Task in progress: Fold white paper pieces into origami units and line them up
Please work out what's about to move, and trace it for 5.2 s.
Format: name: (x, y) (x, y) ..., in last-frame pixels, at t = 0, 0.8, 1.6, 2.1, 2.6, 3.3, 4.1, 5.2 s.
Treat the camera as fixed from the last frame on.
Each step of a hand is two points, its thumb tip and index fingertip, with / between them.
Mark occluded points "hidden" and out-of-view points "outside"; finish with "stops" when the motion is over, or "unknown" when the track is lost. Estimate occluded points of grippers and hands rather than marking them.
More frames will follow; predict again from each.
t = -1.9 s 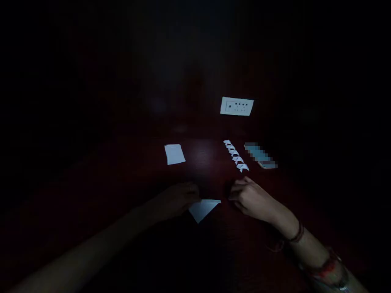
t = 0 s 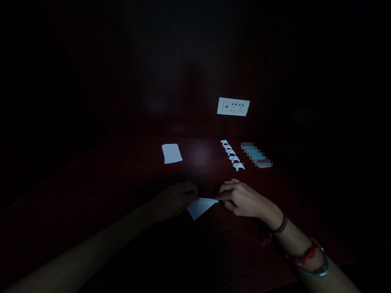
folded white paper: (198, 207) (198, 205) (206, 205) (209, 206) (207, 206) stops
left hand: (195, 201)/(200, 202) (195, 198)/(201, 197) (197, 213)/(207, 204) (197, 213)/(208, 204) (194, 213)/(206, 203) stops
right hand: (225, 202)/(215, 203) (219, 202)/(212, 200) (212, 196)/(207, 197) (213, 195)/(212, 198) (214, 195)/(215, 197) (214, 197)/(217, 201) (219, 198)/(220, 201) (224, 202)/(223, 204)

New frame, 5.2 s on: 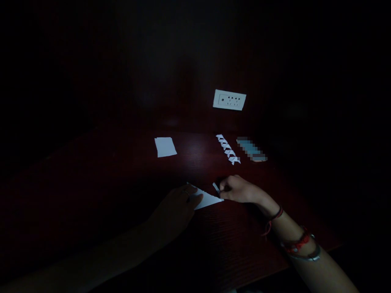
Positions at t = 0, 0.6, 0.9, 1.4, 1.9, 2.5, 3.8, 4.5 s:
folded white paper: (203, 198) (201, 197) (200, 197) (218, 198) (218, 198) (200, 202) (197, 172) (192, 185)
narrow white paper strip: (217, 189) (216, 188) (220, 186) (251, 176) (278, 179) stops
right hand: (221, 196)/(220, 197) (223, 197)/(221, 197) (226, 192)/(225, 193) (257, 183)/(255, 184) (284, 181)/(288, 185) (206, 196)/(202, 188) (207, 177)/(201, 171) (201, 189)/(198, 189)

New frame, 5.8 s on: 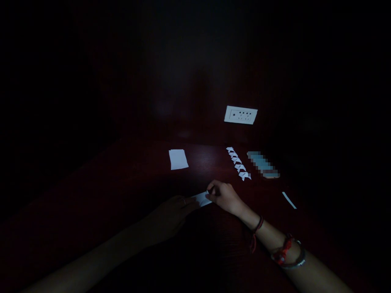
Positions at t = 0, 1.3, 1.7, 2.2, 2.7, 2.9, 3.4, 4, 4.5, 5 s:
folded white paper: (202, 199) (203, 198) (204, 199) (206, 202) (207, 205) (207, 205) (208, 205) (205, 210) stops
left hand: (181, 216)/(201, 206) (186, 215)/(203, 207) (182, 215)/(201, 203) (180, 216)/(203, 209) (182, 216)/(203, 210) (183, 218)/(203, 210) (197, 226)/(205, 213) (190, 220)/(201, 210) stops
right hand: (209, 196)/(208, 192) (209, 195)/(210, 194) (211, 212)/(206, 210) (211, 197)/(207, 191) (210, 204)/(206, 193) (208, 198)/(205, 187) (210, 199)/(211, 198) (213, 208)/(205, 209) (214, 211)/(205, 212) (218, 211)/(208, 214)

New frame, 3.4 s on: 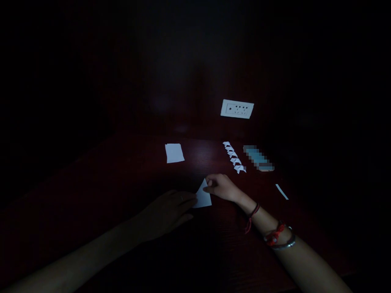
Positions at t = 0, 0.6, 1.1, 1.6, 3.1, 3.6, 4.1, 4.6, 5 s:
folded white paper: (203, 196) (199, 201) (199, 202) (199, 202) (198, 205) (197, 204) (197, 204) (197, 205) (195, 207)
left hand: (191, 215)/(199, 203) (184, 210)/(195, 201) (182, 209)/(195, 199) (183, 210)/(198, 199) (185, 208)/(199, 200) (182, 209)/(197, 200) stops
right hand: (205, 190)/(205, 189) (206, 198)/(200, 199) (208, 201)/(200, 202) (212, 201)/(202, 204) (211, 201)/(201, 204) (214, 201)/(206, 205) (216, 204)/(209, 207) (221, 210)/(217, 213) (205, 209)/(198, 206)

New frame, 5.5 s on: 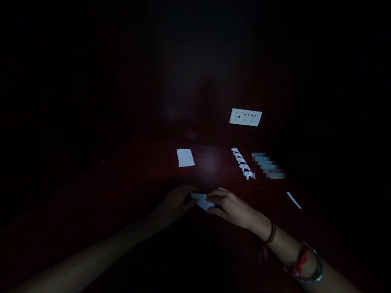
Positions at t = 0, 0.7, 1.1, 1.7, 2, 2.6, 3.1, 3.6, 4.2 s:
left hand: (196, 198)/(199, 190) (197, 210)/(207, 204) (197, 210)/(209, 205) (197, 210)/(210, 206) (195, 212)/(210, 207) (187, 215)/(206, 212) (189, 215)/(206, 211) stops
right hand: (210, 213)/(205, 204) (210, 214)/(205, 203) (211, 212)/(204, 199) (210, 212)/(202, 196) (210, 212)/(205, 203) (210, 212)/(204, 201) (211, 213)/(205, 204) (211, 215)/(204, 197) (211, 213)/(205, 203)

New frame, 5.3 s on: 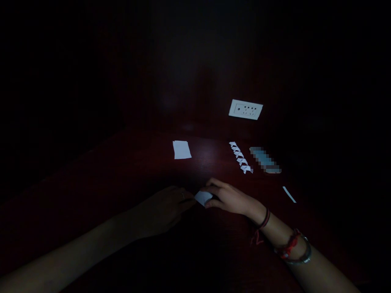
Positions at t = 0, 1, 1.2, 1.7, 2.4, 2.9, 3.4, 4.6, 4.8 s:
left hand: (183, 212)/(199, 205) (197, 202)/(200, 197) (198, 204)/(200, 198) (197, 202)/(202, 199) (195, 194)/(199, 190) (194, 194)/(201, 194) (190, 190)/(194, 193) (195, 194)/(201, 194) (195, 196)/(201, 197)
right hand: (207, 207)/(200, 193) (206, 212)/(202, 196) (206, 208)/(202, 196) (212, 189)/(205, 184) (208, 200)/(206, 196) (204, 194)/(201, 195) (218, 187)/(218, 189) (205, 196)/(203, 197) (207, 199)/(206, 199)

